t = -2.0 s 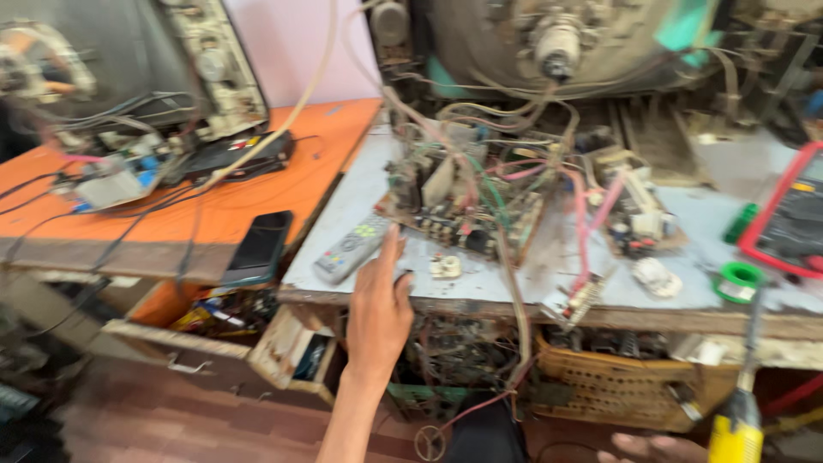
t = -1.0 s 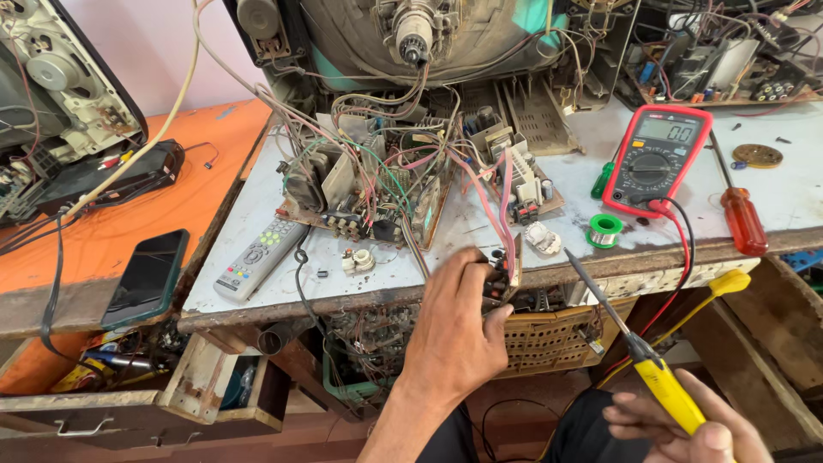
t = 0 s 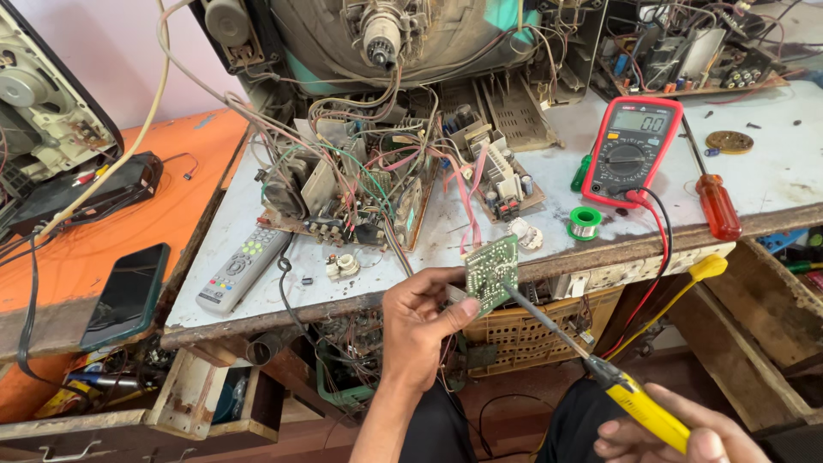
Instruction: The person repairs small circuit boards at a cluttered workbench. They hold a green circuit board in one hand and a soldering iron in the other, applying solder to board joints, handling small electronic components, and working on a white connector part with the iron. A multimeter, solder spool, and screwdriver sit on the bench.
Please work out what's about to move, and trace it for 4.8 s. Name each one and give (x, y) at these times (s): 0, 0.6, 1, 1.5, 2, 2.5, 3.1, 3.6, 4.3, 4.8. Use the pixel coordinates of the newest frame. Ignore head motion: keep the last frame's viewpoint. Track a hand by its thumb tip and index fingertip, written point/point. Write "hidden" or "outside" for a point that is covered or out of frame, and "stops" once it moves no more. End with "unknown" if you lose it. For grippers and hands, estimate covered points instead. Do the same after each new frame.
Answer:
yellow soldering iron: (615, 381) (578, 397) (615, 374) outside (790, 137) outside (533, 352) (529, 348) stops
small green circuit board: (491, 274) (484, 277) (471, 267) (449, 257) (448, 260) (451, 252) (459, 247) stops
left hand: (476, 304)/(472, 273) (459, 300)/(465, 274) (448, 293)/(446, 262) (429, 280)/(424, 252) (428, 283)/(425, 255) (426, 279)/(425, 251) (432, 264)/(432, 240) stops
right hand: (715, 429)/(655, 390) outside/(618, 416) (671, 435)/(653, 382) outside (810, 122)/(800, 132) outside (577, 400)/(564, 362) (567, 384)/(558, 355) (557, 383)/(550, 352) (555, 384)/(549, 353)

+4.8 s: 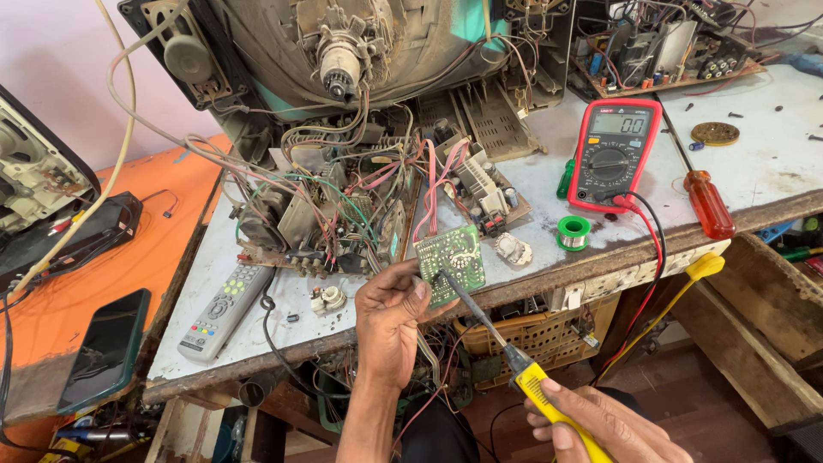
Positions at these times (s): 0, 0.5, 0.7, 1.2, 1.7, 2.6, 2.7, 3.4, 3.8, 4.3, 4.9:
yellow soldering iron: (526, 372) (530, 375) (521, 376) (514, 379) (513, 382) (533, 381) (536, 382) (547, 357) (550, 356) (547, 361) (544, 362)
left hand: (423, 285)/(425, 260) (422, 287)/(426, 267) (420, 291)/(420, 269) (413, 289)/(410, 269) (417, 287)/(411, 271) (403, 283)/(410, 277) (404, 284)/(409, 275) (405, 287)/(408, 275) (407, 286)/(411, 277) (416, 281)/(420, 280) (417, 276)/(426, 278)
right hand: (563, 406)/(553, 373) (566, 410)/(554, 377) (559, 414)/(547, 381) (545, 418)/(541, 386) (533, 420)/(531, 391) (576, 428)/(562, 392) (580, 432)/(565, 394) (611, 390)/(577, 359) (615, 390)/(582, 357) (607, 391)/(582, 363) (604, 391)/(580, 363)

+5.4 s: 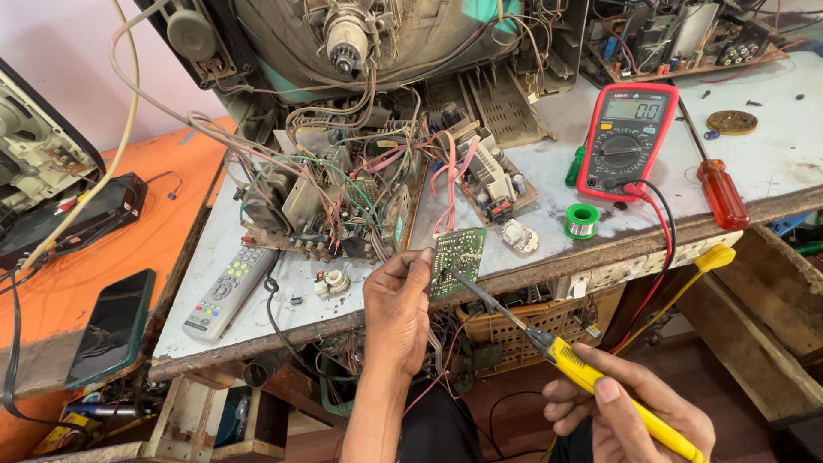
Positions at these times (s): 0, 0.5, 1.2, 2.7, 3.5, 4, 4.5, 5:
yellow soldering iron: (553, 347) (552, 351) (556, 352) (620, 372) (628, 377) (562, 329) (565, 317) (566, 326)
small green circuit board: (457, 262) (456, 268) (461, 262) (470, 277) (454, 280) stops
small dark capacitor: hidden hidden hidden hidden (436, 332) (465, 355) (494, 378) (488, 390)
left hand: (426, 258)/(433, 255) (430, 258)/(437, 259) (442, 261)/(441, 256) (466, 287)/(454, 279) (430, 329)/(439, 323) (445, 351)/(468, 350) (477, 377)/(495, 370) (484, 394)/(477, 364)
right hand: (611, 383)/(588, 353) (607, 384)/(587, 357) (607, 380)/(589, 353) (667, 428)/(647, 379) (680, 449)/(662, 387) (556, 397)/(570, 376) (511, 395)/(568, 370) (506, 399)/(570, 381)

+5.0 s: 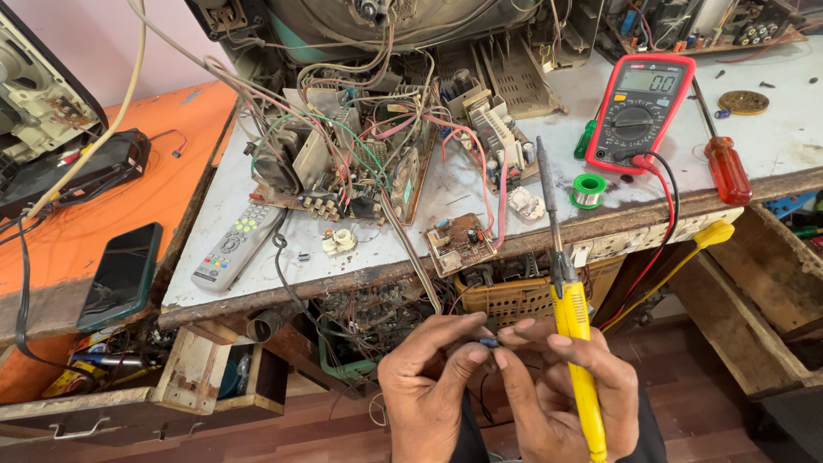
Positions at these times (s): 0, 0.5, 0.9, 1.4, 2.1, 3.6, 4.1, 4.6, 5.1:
yellow soldering iron: (567, 286) (565, 284) (558, 292) (558, 294) (567, 298) (569, 298) (570, 299) (578, 299) (580, 299)
left hand: (485, 348)/(479, 321) (488, 354)/(477, 333) (476, 349)/(467, 328) (474, 344)/(460, 314) (470, 349)/(427, 293) (479, 351)/(417, 301) (465, 349)/(411, 295) (466, 349)/(412, 294) (471, 347)/(433, 298)
right hand: (505, 352)/(567, 335) (505, 352)/(563, 334) (496, 359)/(556, 345) (498, 360)/(555, 346) (502, 364)/(564, 348) (500, 365)/(569, 350) (496, 366)/(569, 351) (495, 362)/(574, 350) (493, 364)/(577, 352)

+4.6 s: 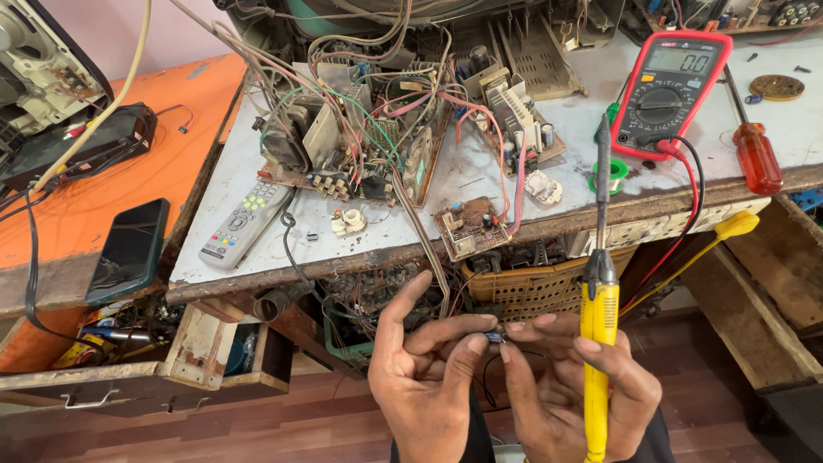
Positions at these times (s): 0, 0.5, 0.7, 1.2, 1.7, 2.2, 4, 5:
yellow soldering iron: (599, 286) (602, 286) (604, 285) (603, 287) (600, 286) (701, 329) hidden (563, 340)
small green circuit board: (472, 228) (472, 228) (472, 228) (472, 228) (472, 228) (472, 228) (465, 206) (458, 198)
left hand: (479, 335)/(424, 277) (483, 333)/(444, 283) (482, 333)/(449, 286) (479, 331)/(457, 291) (486, 340)/(465, 303) (353, 242)/(342, 211) (424, 211)/(439, 216) (416, 192)/(440, 208)
right hand: (509, 349)/(594, 338) (507, 350)/(598, 340) (509, 350)/(599, 340) (508, 353)/(598, 342) (511, 345)/(595, 335) (681, 362)/(634, 341) unknown

